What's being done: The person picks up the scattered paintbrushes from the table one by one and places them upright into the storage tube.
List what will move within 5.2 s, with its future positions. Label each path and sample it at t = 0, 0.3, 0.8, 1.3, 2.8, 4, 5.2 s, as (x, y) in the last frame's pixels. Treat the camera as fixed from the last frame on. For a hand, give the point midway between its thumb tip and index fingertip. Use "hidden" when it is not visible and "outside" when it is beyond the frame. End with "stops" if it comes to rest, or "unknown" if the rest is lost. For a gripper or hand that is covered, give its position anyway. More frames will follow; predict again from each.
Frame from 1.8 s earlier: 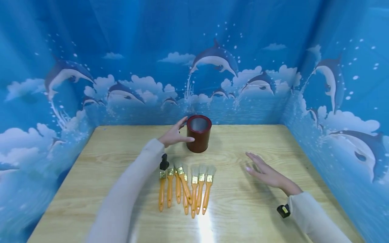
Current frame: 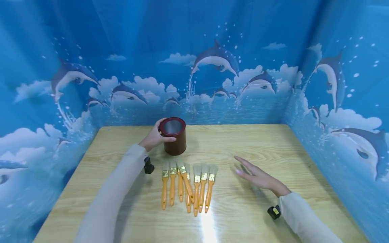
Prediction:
orange-handled paintbrush: (210, 188) (210, 188) (210, 188) (210, 188) (221, 177) (189, 112) (175, 128)
right hand: (236, 164) (235, 164) (224, 174) (213, 176) (217, 170) (189, 110) (180, 121)

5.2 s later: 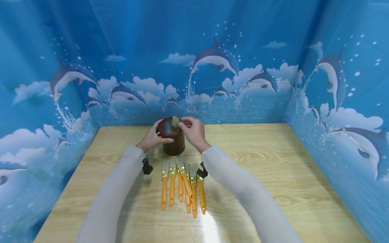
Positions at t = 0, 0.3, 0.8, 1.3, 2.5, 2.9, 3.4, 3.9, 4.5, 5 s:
orange-handled paintbrush: (201, 188) (201, 188) (201, 188) (201, 188) (201, 187) (205, 186) (209, 186) (207, 167) (196, 137) (187, 119)
right hand: (179, 121) (186, 132) (197, 153) (203, 169) (198, 177) (201, 179) (206, 179) (202, 156) (195, 130) (187, 114)

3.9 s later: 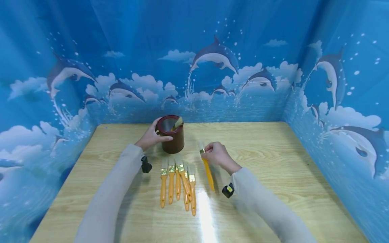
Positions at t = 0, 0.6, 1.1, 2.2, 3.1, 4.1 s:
orange-handled paintbrush: (206, 165) (196, 135) (187, 117) (179, 117) (170, 126) (170, 126)
right hand: (202, 154) (195, 128) (187, 112) (179, 111) (193, 145) (193, 175)

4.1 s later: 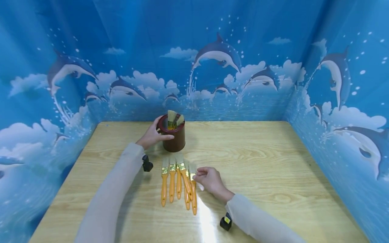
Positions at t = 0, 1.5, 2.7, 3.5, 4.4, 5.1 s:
orange-handled paintbrush: (194, 188) (203, 184) (203, 146) (188, 115) (180, 117) (167, 125)
right hand: (195, 174) (198, 175) (199, 137) (187, 113) (179, 112) (184, 130)

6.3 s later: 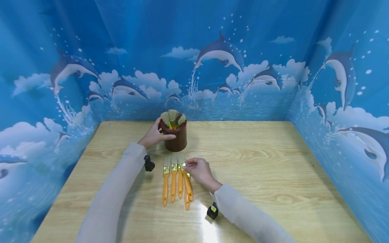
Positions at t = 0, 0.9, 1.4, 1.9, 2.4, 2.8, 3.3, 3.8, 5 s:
orange-handled paintbrush: (186, 177) (188, 175) (192, 172) (198, 163) (200, 148) (198, 134) (192, 113) (186, 110) (173, 123)
right hand: (184, 166) (182, 168) (187, 165) (194, 153) (198, 139) (199, 128) (194, 110) (187, 104) (191, 143)

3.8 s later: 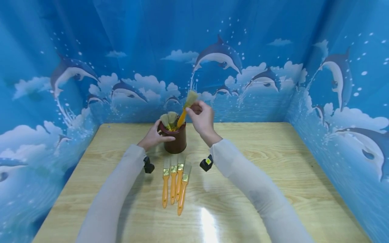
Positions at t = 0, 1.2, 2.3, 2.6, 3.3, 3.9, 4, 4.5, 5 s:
orange-handled paintbrush: (185, 111) (172, 125) stops
orange-handled paintbrush: (184, 189) (184, 189) (184, 189) (183, 188) (193, 186) (200, 177) (202, 175) (202, 153) (194, 127)
right hand: (186, 106) (190, 144) (185, 175) (184, 176) (189, 176) (196, 166) (197, 163) (199, 141) (194, 123)

